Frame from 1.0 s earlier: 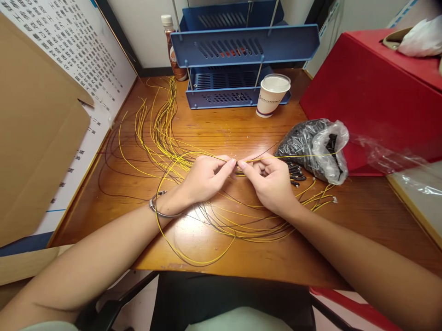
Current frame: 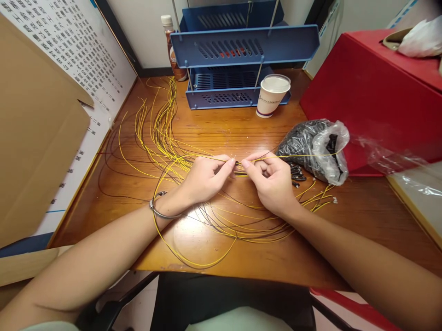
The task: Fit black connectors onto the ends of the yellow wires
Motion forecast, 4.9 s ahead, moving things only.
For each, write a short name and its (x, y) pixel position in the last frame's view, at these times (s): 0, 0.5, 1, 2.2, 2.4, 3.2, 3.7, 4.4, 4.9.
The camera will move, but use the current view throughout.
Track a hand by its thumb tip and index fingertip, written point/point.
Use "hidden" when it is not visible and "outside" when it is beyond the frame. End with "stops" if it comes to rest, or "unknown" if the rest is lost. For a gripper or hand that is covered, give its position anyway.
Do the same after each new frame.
right hand: (244, 162)/(246, 165) (240, 164)/(245, 170) (238, 165)/(240, 168) (239, 165)/(250, 174) (240, 164)/(244, 164) (241, 164)/(245, 167) (242, 163)/(244, 165) (239, 164)/(241, 167) (242, 163)/(244, 164)

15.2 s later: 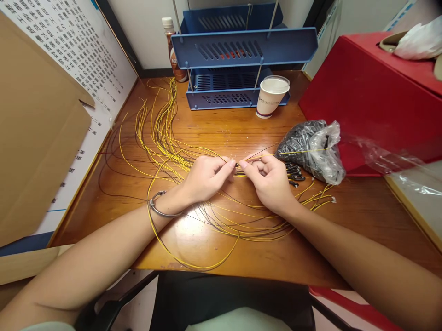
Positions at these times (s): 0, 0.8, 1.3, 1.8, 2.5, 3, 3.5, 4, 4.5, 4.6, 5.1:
right hand: (241, 162)/(245, 165) (240, 163)/(245, 167) (239, 164)/(252, 174) (237, 166)/(249, 175) (240, 162)/(245, 166) (237, 165)/(242, 172) (242, 160)/(247, 163) (240, 162)/(246, 167) (251, 152)/(255, 156) (264, 144)/(265, 151) (288, 133)/(291, 138)

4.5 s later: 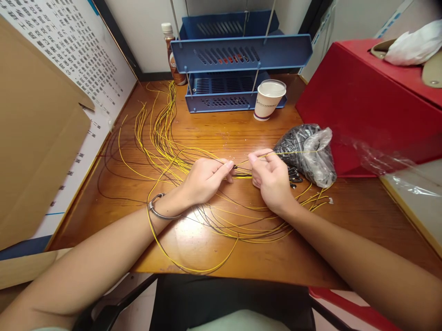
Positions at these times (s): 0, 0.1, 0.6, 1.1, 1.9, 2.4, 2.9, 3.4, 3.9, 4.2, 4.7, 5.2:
yellow and black wire pair: (207, 154) (207, 154) (208, 155) (210, 156) (216, 159) (216, 154) (211, 152) (204, 149) (199, 148) (194, 145) (204, 152) (212, 163)
small black connector: (235, 166) (234, 167) (234, 167) (236, 166) (241, 163) (243, 155) (235, 153) (223, 146) (218, 143) (211, 139) (225, 151) (238, 166)
plastic bag of black connectors: (307, 154) (307, 154) (307, 154) (307, 154) (307, 154) (307, 154) (307, 154) (307, 154) (299, 150) (299, 146) (309, 149) (309, 149)
left hand: (234, 163)/(235, 183) (234, 164)/(234, 184) (233, 164)/(233, 185) (234, 164)/(233, 185) (238, 165)/(238, 183) (239, 156)/(240, 174) (232, 152)/(232, 173) (221, 146)/(225, 165) (215, 141)/(222, 160) (210, 135)/(218, 152) (223, 147)/(220, 176) (238, 165)/(236, 181)
right hand: (249, 155)/(253, 158) (262, 147)/(263, 154) (285, 136)/(289, 141) (290, 131)/(297, 133) (313, 113)/(316, 103) (338, 87)/(346, 74) (324, 96)/(327, 78) (297, 158)/(298, 161) (308, 153)/(309, 132) (305, 145)/(320, 115) (236, 168)/(233, 157) (243, 169)/(243, 169)

